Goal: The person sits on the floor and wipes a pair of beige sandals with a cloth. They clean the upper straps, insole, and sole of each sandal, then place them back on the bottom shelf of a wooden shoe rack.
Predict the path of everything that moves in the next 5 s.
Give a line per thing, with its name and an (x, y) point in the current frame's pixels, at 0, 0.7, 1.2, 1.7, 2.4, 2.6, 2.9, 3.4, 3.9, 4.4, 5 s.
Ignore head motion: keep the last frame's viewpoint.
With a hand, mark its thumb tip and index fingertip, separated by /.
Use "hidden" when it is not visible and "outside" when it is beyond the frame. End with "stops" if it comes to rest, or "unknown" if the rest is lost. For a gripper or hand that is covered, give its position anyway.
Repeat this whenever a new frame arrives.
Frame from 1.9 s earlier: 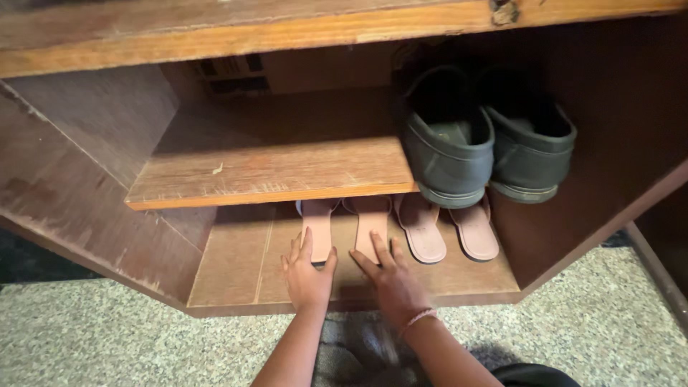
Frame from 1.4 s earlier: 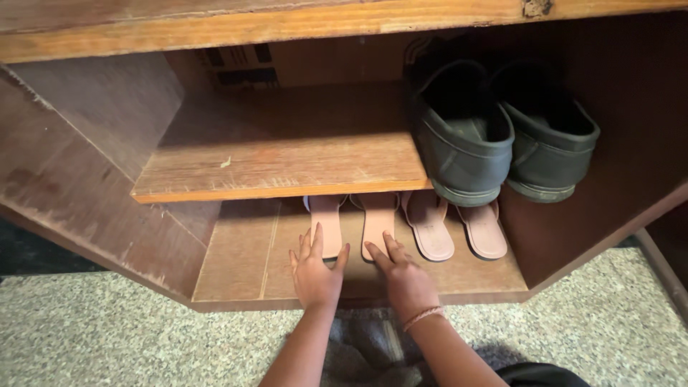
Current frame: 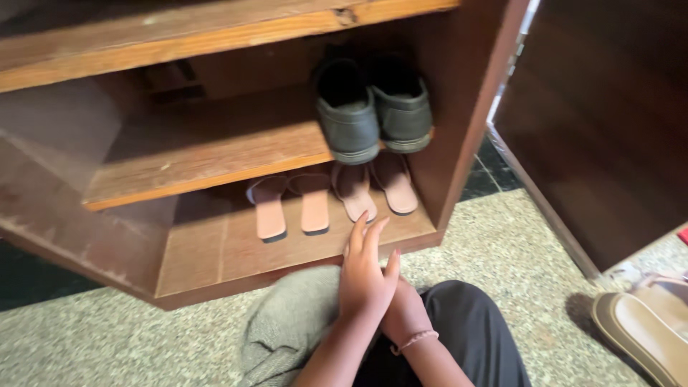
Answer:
beige buckle sandal: (648, 342) (648, 342) (648, 342) outside outside (655, 288) (404, 295) (228, 355) (197, 358) stops
grey knitted cloth: (292, 322) (355, 300) (372, 293) (375, 286) (356, 311) (349, 323) (377, 360) (339, 358) (297, 353) (313, 339) (304, 347)
left hand: (396, 254)/(383, 220) (578, 279)/(571, 258) (655, 313)/(609, 278) (652, 312)/(605, 290) (649, 298)/(611, 288) (575, 275)/(552, 270) (328, 338)/(324, 331) outside outside/(162, 382) outside/(172, 382) outside/(169, 386)
right hand: (372, 293)/(368, 286) (414, 258)/(417, 249) (430, 249)/(426, 245) (436, 247)/(429, 245) (421, 259)/(415, 254) (421, 290)/(421, 264) (436, 280)/(429, 274) (383, 302)/(389, 298) outside outside/(219, 382) outside

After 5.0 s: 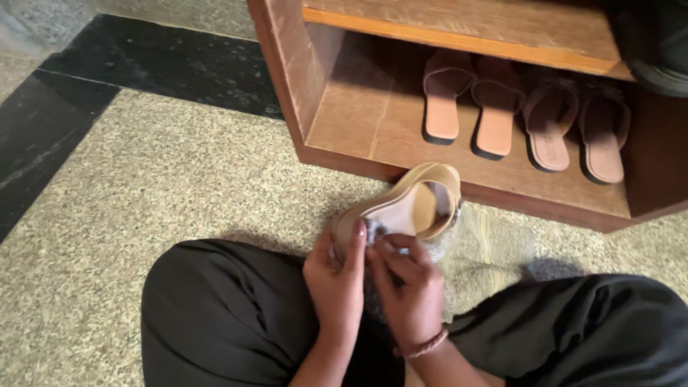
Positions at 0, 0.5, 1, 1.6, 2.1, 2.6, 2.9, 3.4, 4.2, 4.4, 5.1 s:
beige buckle sandal: (400, 209) (395, 213) (394, 213) (389, 214) (406, 225) (407, 228) (408, 224) (401, 231) (398, 245) (398, 242) (394, 240)
grey knitted cloth: (482, 256) (476, 259) (478, 261) (483, 254) (484, 254) (437, 280) (440, 262) (437, 281) (493, 256) (498, 257) (494, 252)
left hand: (360, 229)/(357, 224) (359, 229)/(358, 224) (357, 228)/(357, 222) (364, 229)/(358, 220) (406, 256)/(385, 221) (399, 272)/(389, 227) (380, 270)/(393, 228) (378, 271)/(391, 236) (366, 288)/(376, 254) (366, 283)/(373, 253) (361, 277)/(364, 250)
right hand: (376, 258)/(379, 249) (384, 254)/(382, 245) (393, 239)/(392, 234) (405, 220)/(413, 214) (421, 231)/(421, 228) (463, 243)/(459, 235) (429, 281)/(442, 269) (429, 239)/(431, 226) (423, 245)/(428, 236) (431, 237)/(437, 233) (426, 239)/(427, 228)

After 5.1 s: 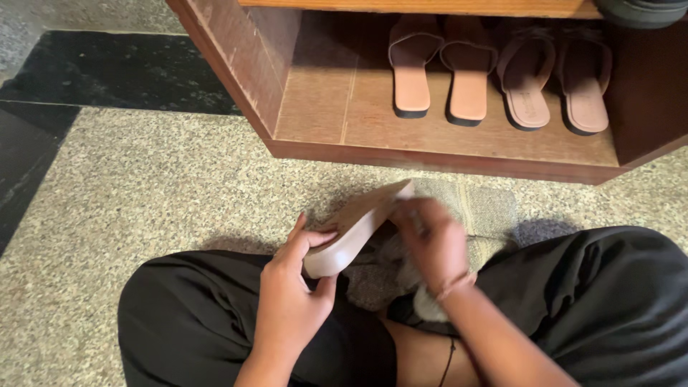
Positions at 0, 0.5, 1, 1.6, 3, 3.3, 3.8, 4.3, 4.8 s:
beige buckle sandal: (357, 226) (360, 227) (361, 224) (360, 221) (411, 231) (406, 235) (372, 220) (376, 185) (315, 186)
grey knitted cloth: (468, 220) (420, 249) (465, 231) (462, 230) (434, 280) (430, 217) (404, 264) (394, 273) (425, 224)
left hand: (331, 268)/(329, 241) (329, 270)/(331, 244) (335, 262)/(332, 237) (332, 264)/(330, 236) (404, 249)/(388, 149) (408, 226)/(380, 156) (430, 251)/(373, 132) (342, 129)/(364, 124) (248, 159)/(289, 151)
right hand: (399, 217)/(398, 205) (422, 199)/(427, 192) (382, 238)/(377, 224) (369, 243)/(362, 227) (451, 236)/(458, 215) (432, 247)/(433, 222) (418, 214)/(395, 196) (391, 169)/(376, 146) (357, 242)/(355, 229)

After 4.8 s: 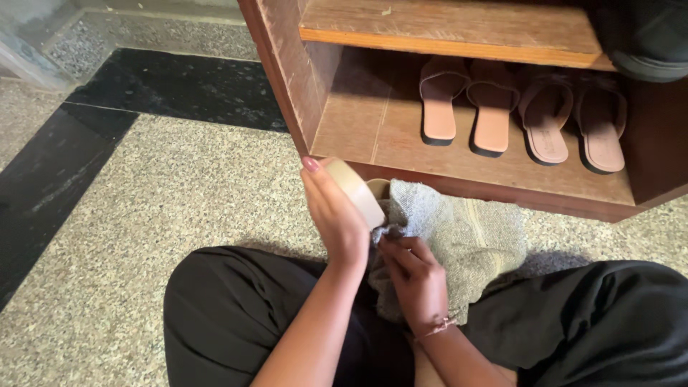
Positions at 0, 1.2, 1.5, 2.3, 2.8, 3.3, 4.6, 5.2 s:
beige buckle sandal: (357, 196) (370, 199) (373, 190) (380, 212) (387, 218) (369, 244) (371, 239) (382, 210)
grey knitted cloth: (451, 242) (461, 240) (459, 231) (469, 232) (468, 236) (468, 240) (475, 235) (446, 264)
left hand: (305, 165)/(335, 163) (365, 194)/(337, 194) (356, 212)/(353, 214) (398, 281)/(367, 210) (379, 263)/(378, 216) (365, 282)/(356, 244) (368, 276)/(353, 237) (318, 243)/(314, 221)
right hand: (386, 253)/(385, 240) (387, 243)/(392, 233) (383, 237)/(383, 215) (395, 255)/(395, 232) (408, 245)/(408, 228) (400, 254)/(403, 243) (428, 232)/(428, 218) (453, 221)/(440, 211)

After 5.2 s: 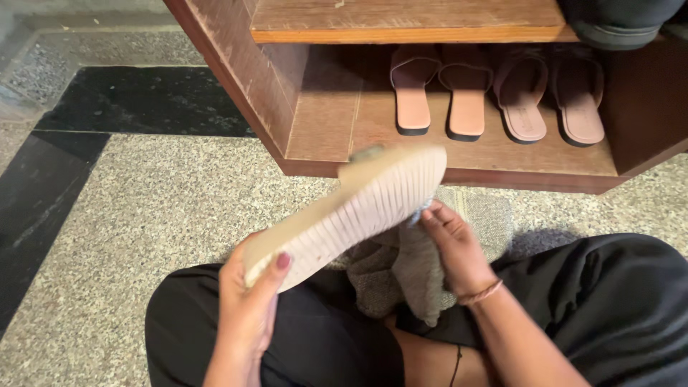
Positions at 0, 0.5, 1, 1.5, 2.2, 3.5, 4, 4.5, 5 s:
beige buckle sandal: (349, 215) (364, 190) (371, 200) (393, 223) (397, 224) (392, 220) (405, 217) (405, 238) (394, 231)
grey knitted cloth: (425, 258) (447, 231) (444, 242) (424, 263) (470, 238) (460, 236) (468, 242) (431, 289) (420, 297)
left hand: (286, 258)/(282, 235) (321, 231)/(331, 219) (310, 236)/(337, 226) (341, 249)/(355, 233) (350, 251)/(360, 238) (339, 248)/(358, 237) (339, 247)/(362, 237) (344, 250)/(368, 244) (324, 246)/(358, 234)
right hand: (427, 214)/(414, 205) (380, 257)/(381, 240) (342, 292)/(332, 272) (420, 219)/(429, 207) (394, 240)/(394, 221) (373, 253)/(385, 241) (366, 284)/(368, 271) (420, 225)/(424, 214) (409, 245)/(414, 232)

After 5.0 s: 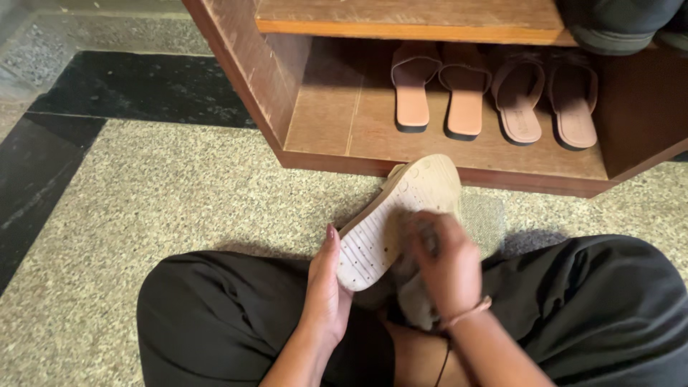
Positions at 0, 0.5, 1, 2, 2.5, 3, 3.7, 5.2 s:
beige buckle sandal: (396, 220) (383, 208) (380, 200) (383, 208) (397, 211) (405, 233) (411, 245) (397, 248)
grey knitted cloth: (419, 285) (446, 241) (447, 234) (453, 233) (453, 238) (440, 271) (452, 264) (458, 263)
left hand: (327, 231)/(360, 223) (316, 226)/(359, 223) (313, 228)/(347, 216) (352, 239)/(362, 227) (362, 242)/(372, 235) (362, 256)/(366, 242) (371, 265)/(377, 252) (356, 272)/(362, 252)
right hand: (409, 234)/(415, 222) (354, 294)/(354, 280) (387, 262)/(391, 251) (390, 252)/(389, 236) (375, 271)/(383, 260) (468, 195)/(475, 189) (484, 192)/(492, 189) (477, 199)/(486, 190)

